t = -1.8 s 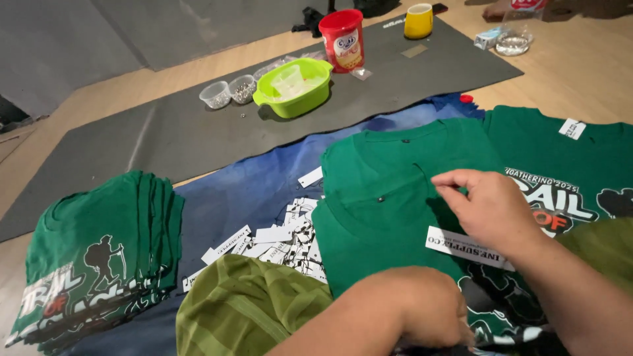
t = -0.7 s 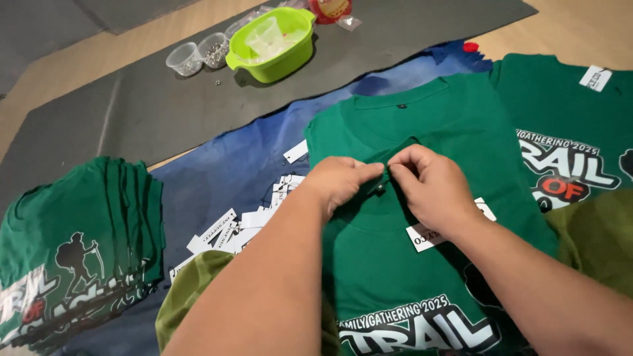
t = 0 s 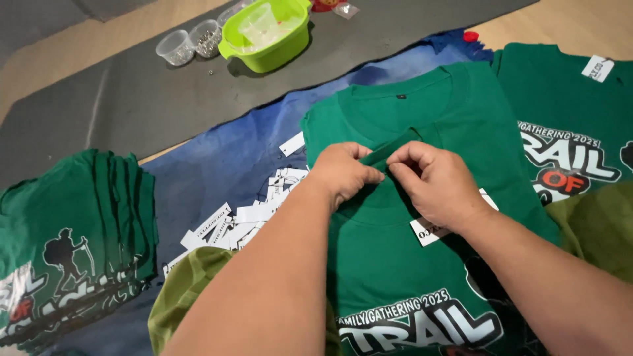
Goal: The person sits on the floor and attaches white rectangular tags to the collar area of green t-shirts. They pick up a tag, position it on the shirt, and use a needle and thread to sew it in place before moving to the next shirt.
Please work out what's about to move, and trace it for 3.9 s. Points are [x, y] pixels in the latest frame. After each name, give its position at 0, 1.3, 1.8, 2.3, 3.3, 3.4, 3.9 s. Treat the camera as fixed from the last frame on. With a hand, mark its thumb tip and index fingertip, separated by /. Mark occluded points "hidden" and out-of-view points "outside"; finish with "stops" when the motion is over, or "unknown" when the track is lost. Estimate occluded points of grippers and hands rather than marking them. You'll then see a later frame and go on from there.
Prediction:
left hand: [379, 179]/[375, 166] [371, 165]/[366, 155] [370, 166]/[363, 154] [375, 177]/[364, 158] stops
right hand: [399, 174]/[391, 171] [390, 162]/[386, 159] [383, 168]/[379, 167] [388, 165]/[380, 164] [389, 167]/[382, 168] stops

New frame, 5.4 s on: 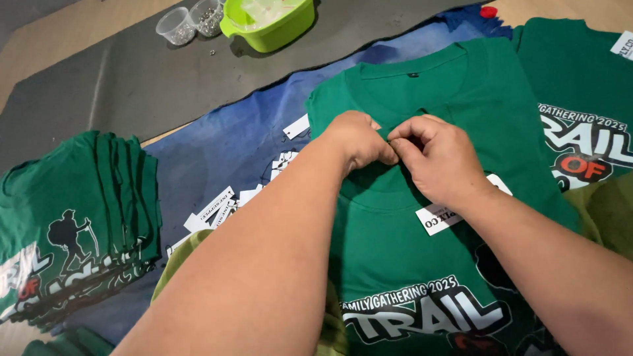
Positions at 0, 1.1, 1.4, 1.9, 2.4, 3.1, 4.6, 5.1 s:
left hand: [390, 162]/[378, 140] [383, 147]/[372, 132] [378, 151]/[369, 133] [379, 153]/[371, 132] [382, 153]/[369, 133] [374, 144]/[368, 131] [373, 148]/[365, 131] [376, 150]/[365, 131]

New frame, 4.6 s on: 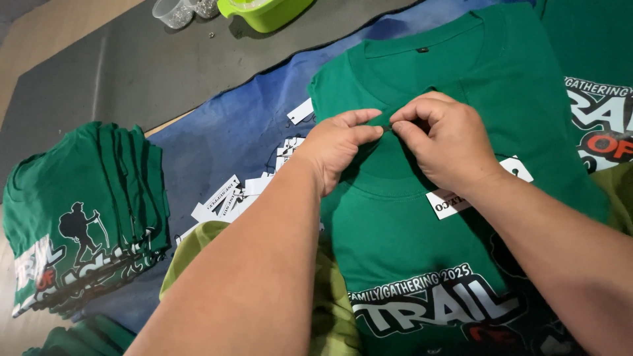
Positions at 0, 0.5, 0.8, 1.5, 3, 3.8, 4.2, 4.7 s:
right hand: [403, 129]/[395, 127] [400, 131]/[394, 129] [397, 132]/[389, 126] [406, 126]/[399, 124] [398, 133]/[393, 120] [397, 132]/[390, 123] [393, 134]/[385, 123] [393, 136]/[384, 113]

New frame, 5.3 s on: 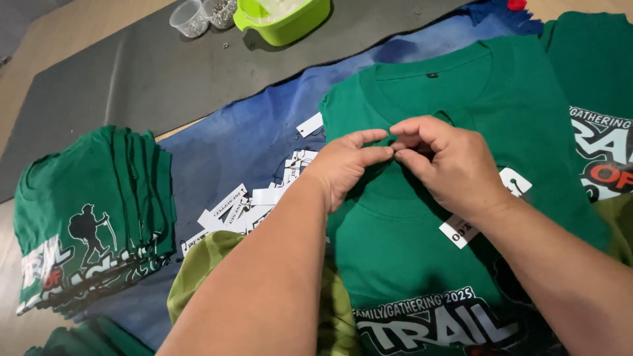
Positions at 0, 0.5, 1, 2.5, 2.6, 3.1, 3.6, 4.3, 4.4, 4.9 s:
white rectangular hang tag with black string: [464, 226] [464, 224] [469, 222] [482, 223] [493, 222] [469, 194] [433, 163] [418, 166] [420, 167] [420, 156]
green printed t-shirt: [439, 267] [435, 269] [434, 273] [445, 275] stops
left hand: [390, 152]/[377, 132] [389, 157]/[374, 135] [386, 159]/[383, 141] [367, 147]/[368, 153] [348, 146]/[354, 152] [295, 137]/[306, 130] [362, 181]/[360, 174] [392, 200]/[403, 202] [395, 202]/[403, 203] [375, 183]/[378, 183]
right hand: [402, 156]/[392, 136] [400, 156]/[388, 136] [406, 157]/[397, 143] [411, 151]/[400, 145] [415, 146]/[402, 140] [469, 109]/[455, 101] [424, 172]/[440, 157] [410, 136]/[413, 148] [410, 147]/[409, 149] [414, 141]/[429, 129]

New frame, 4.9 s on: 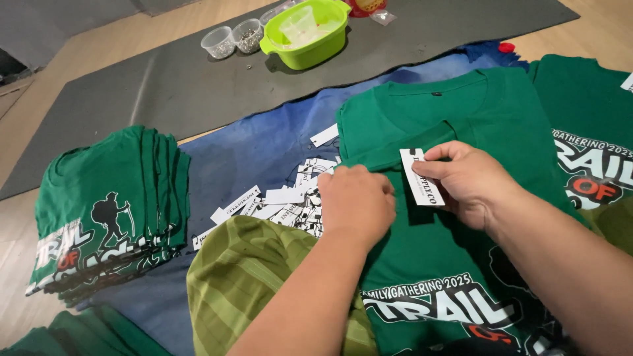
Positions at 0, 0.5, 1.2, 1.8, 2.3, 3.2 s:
white rectangular hang tag with black string: [420, 178] [408, 174] [408, 170] [410, 169] [408, 168] [403, 162]
right hand: [416, 164]/[427, 157] [415, 172]/[408, 156] [415, 174]/[413, 156] [417, 173]/[414, 154] stops

